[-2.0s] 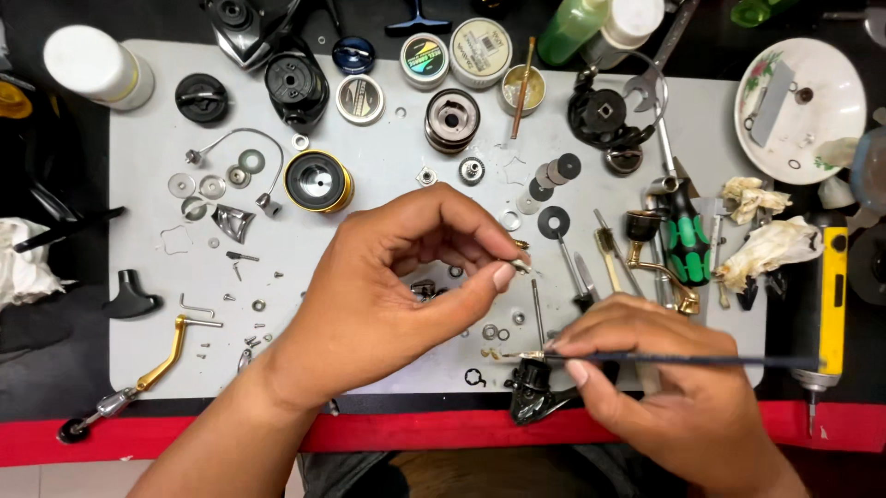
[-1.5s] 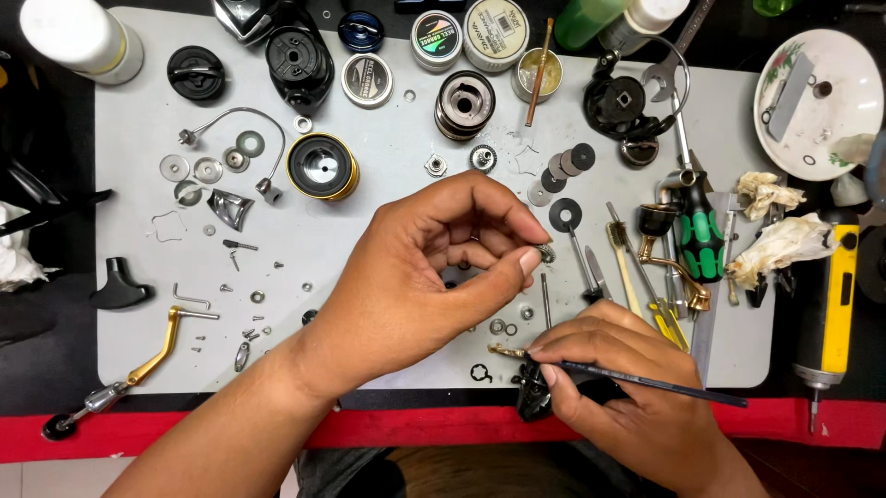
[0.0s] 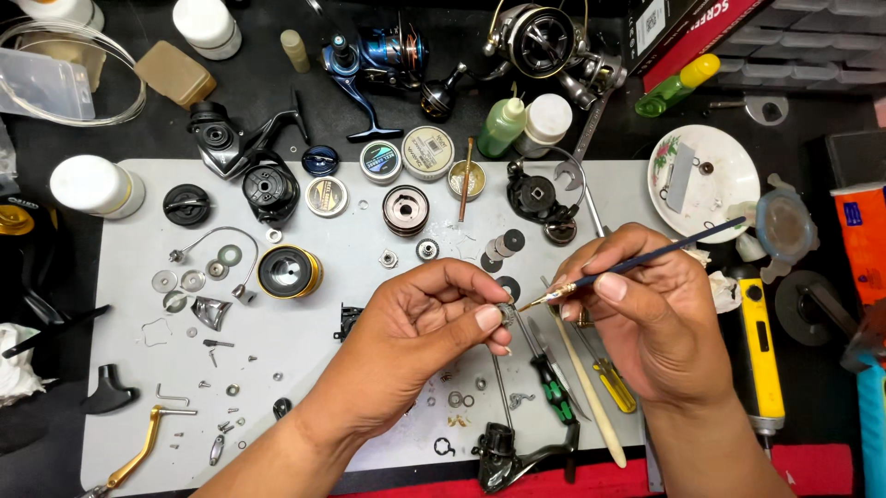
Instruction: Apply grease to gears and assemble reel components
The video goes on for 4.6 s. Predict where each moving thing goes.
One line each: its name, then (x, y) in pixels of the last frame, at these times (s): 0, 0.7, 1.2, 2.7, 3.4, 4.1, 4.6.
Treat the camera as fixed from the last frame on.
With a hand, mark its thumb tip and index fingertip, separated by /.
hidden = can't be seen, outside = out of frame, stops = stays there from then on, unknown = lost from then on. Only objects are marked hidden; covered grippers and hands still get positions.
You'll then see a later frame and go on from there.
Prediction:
thin dark blue paintbrush: (631, 263) (640, 267) (647, 271) (558, 365) (634, 272) (652, 287) (655, 290)
small round grey gear: (504, 313) (509, 316) (512, 322) (483, 283) (497, 310) stops
left hand: (497, 313)/(500, 300) (500, 315)/(508, 301) (505, 327)/(504, 296) (472, 286)/(487, 268) (494, 309)/(493, 286) stops
right hand: (600, 279)/(589, 274) (596, 291)/(595, 281) (599, 296)/(597, 289) (497, 410)/(494, 404) (586, 292)/(588, 285) (587, 302)/(592, 295) (589, 306)/(592, 298)

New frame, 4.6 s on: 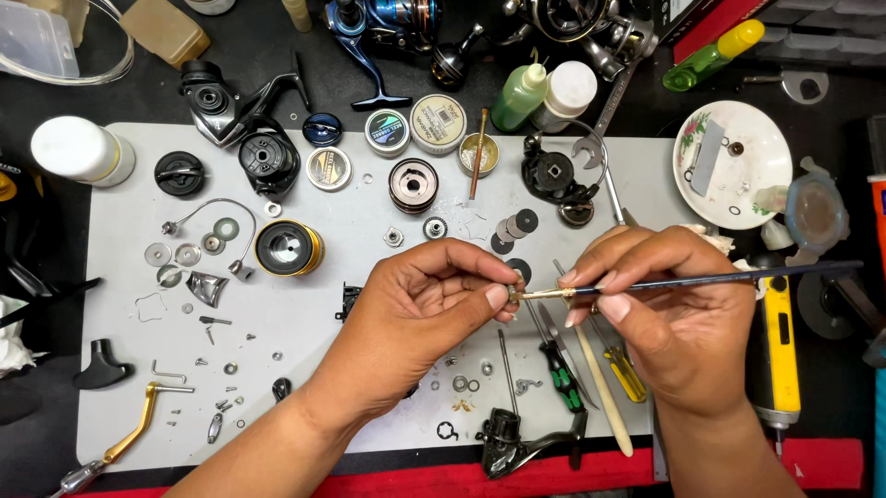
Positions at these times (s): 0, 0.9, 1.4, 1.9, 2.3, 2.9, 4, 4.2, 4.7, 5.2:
thin dark blue paintbrush: (687, 279) (532, 374) (679, 256) (663, 261) (680, 274) (540, 374) (637, 253) (631, 255) (650, 262) (656, 261)
small round grey gear: (512, 293) (483, 263) (501, 287) (512, 301) (511, 300) (467, 255) (512, 305) (514, 308) (516, 314) (524, 320)
left hand: (505, 295)/(506, 276) (477, 267)/(488, 247) (497, 291)/(500, 272) (506, 307)/(514, 280) (507, 303)/(512, 286) (462, 261)/(468, 242) (505, 308)/(510, 265) (509, 313)/(514, 266) (512, 319)/(514, 272) (516, 327)/(516, 275)
right hand: (612, 294)/(615, 286) (484, 402)/(478, 400) (628, 288)/(632, 280) (617, 284)/(622, 273) (617, 295)/(625, 283) (486, 407)/(487, 400) (607, 275)/(612, 265) (600, 278)/(603, 267) (612, 285)/(618, 275) (615, 289)/(622, 278)

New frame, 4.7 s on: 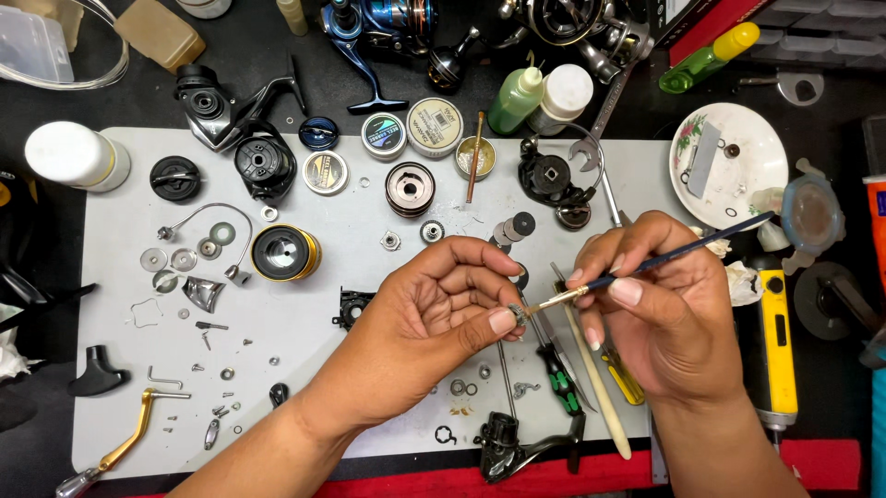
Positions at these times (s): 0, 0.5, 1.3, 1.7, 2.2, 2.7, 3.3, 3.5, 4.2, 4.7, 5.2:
thin dark blue paintbrush: (649, 263) (655, 262) (679, 267) (544, 364) (537, 361) (658, 251) (641, 265) (647, 263) (657, 266) (705, 288) (708, 301)
small round grey gear: (516, 315) (524, 322) (506, 308) (472, 272) (483, 275) (515, 316) (522, 325) (525, 329) (533, 339) (514, 308) (512, 297)
left hand: (512, 321)/(513, 274) (516, 329)/(515, 277) (505, 316)/(500, 272) (473, 279)/(469, 260) (483, 283)/(485, 267) (511, 319)/(515, 274) (518, 329)/(517, 277) (520, 333)/(519, 277) (526, 341)/(535, 263) (511, 309)/(527, 294) (509, 306)/(521, 283)
right hand: (611, 287)/(617, 276) (615, 290)/(621, 279) (612, 298)/(621, 289) (494, 403)/(489, 395) (501, 397)/(493, 391) (633, 271)/(643, 264) (607, 290)/(612, 279) (612, 290)/(617, 279) (611, 291)/(616, 282) (615, 305)/(623, 296) (607, 304)/(617, 299)

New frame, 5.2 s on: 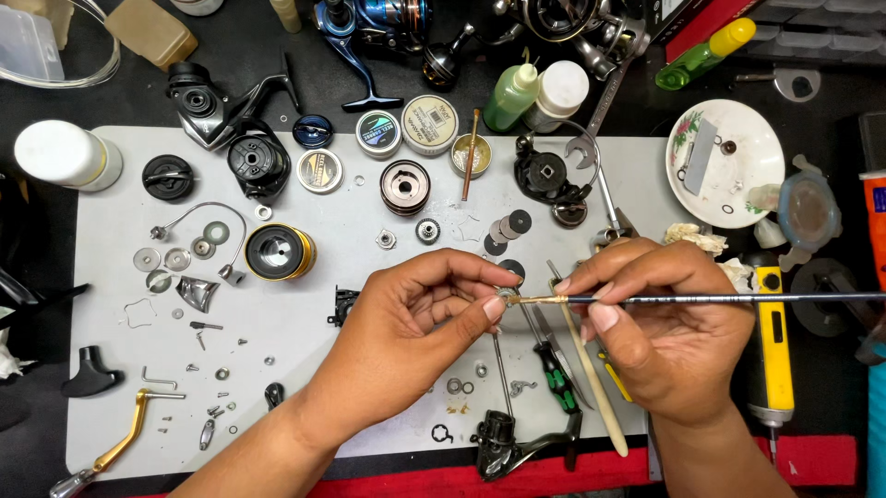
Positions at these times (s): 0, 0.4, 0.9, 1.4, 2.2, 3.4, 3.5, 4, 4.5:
thin dark blue paintbrush: (702, 299) (700, 313) (707, 308) (645, 495) outside outside outside outside outside
small round grey gear: (507, 296) (506, 302) (507, 296) (535, 456) outside (490, 477) (489, 477) (490, 474) (501, 484)
left hand: (503, 305)/(516, 282) (507, 308)/(515, 288) (503, 305)/(511, 282) (528, 459)/(530, 437) outside (495, 490)/(496, 426) (495, 492)/(494, 425) (491, 489)/(496, 425) outside/(504, 432)
right hand: (601, 303)/(611, 298) (588, 307)/(599, 305) (610, 294)/(603, 293) outside/(571, 484) outside (498, 496)/outside outside outside (590, 487)/(582, 476)

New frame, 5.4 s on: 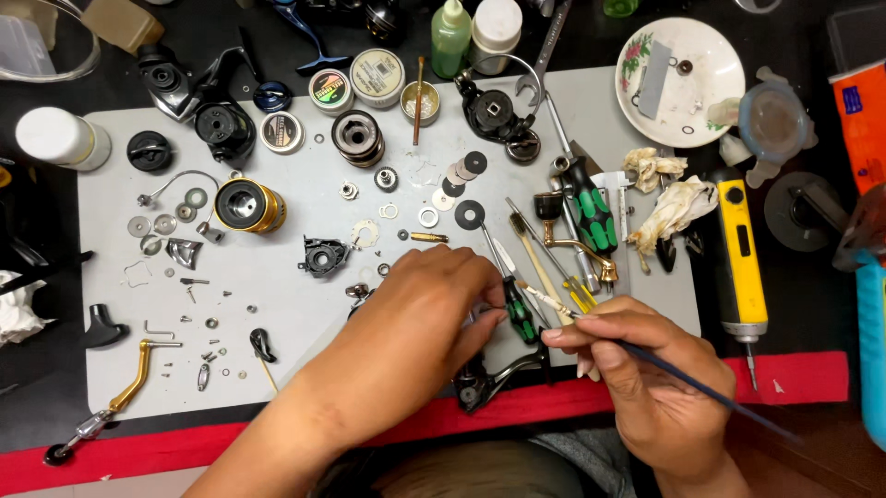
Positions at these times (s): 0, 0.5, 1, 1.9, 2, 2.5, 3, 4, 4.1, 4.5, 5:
thin dark blue paintbrush: (659, 362) (656, 131) (615, 219) (546, 253) (500, 290) (472, 306) (471, 306) (609, 239) (605, 261) (615, 243) (626, 244)
small grey metal slider block: (464, 251) (445, 198) (449, 208) (424, 183) (416, 176) (414, 179) (417, 178) (458, 210) (457, 208) (457, 206) (466, 201)
left hand: (495, 312)/(484, 311) (433, 201)/(444, 183) (430, 199)/(429, 194) (404, 187)/(402, 172) (393, 183)/(392, 171) (392, 180)/(388, 171) (394, 180)/(393, 171) (447, 221)/(439, 212) (448, 219)/(441, 213) (446, 217)/(446, 216) (446, 223)/(449, 215)
right hand: (601, 343)/(585, 323) (578, 160)/(565, 166) (541, 206)/(534, 204) (472, 273)/(474, 266) (440, 311)/(440, 310) (427, 328)/(426, 326) (427, 324)/(430, 323) (532, 215)/(537, 214) (521, 228)/(529, 227) (526, 222)/(531, 222) (542, 220)/(549, 219)

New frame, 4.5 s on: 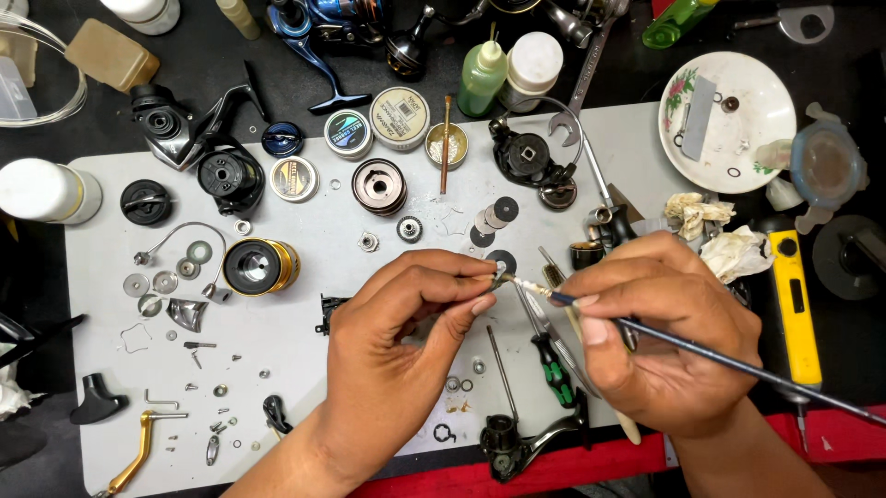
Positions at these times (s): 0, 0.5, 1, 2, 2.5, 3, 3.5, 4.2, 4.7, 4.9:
thin dark blue paintbrush: (692, 347) (702, 346) (686, 378) (697, 370) (699, 385) (684, 377) (695, 376) (687, 378) (690, 370) (689, 366)
small grey metal slider block: (496, 279) (506, 276) (502, 278) (502, 284) (490, 294) (486, 295) (492, 292) (498, 308) stops
left hand: (487, 297)/(488, 298) (488, 307)/(492, 300) (489, 300)/(489, 293) (479, 299)/(478, 289) (469, 299)/(461, 299) (471, 290)/(464, 293) (487, 304)/(483, 277) (489, 307)/(497, 293) (484, 304)/(502, 279) (488, 309)/(508, 280)
right hand: (582, 311)/(586, 309) (598, 306)/(605, 305) (578, 324)/(584, 320) (597, 320)/(602, 319) (607, 337)/(611, 325) (598, 345)/(596, 338) (606, 339)/(603, 333) (600, 334)/(598, 328) (612, 342)/(608, 338) (600, 330)/(594, 328)

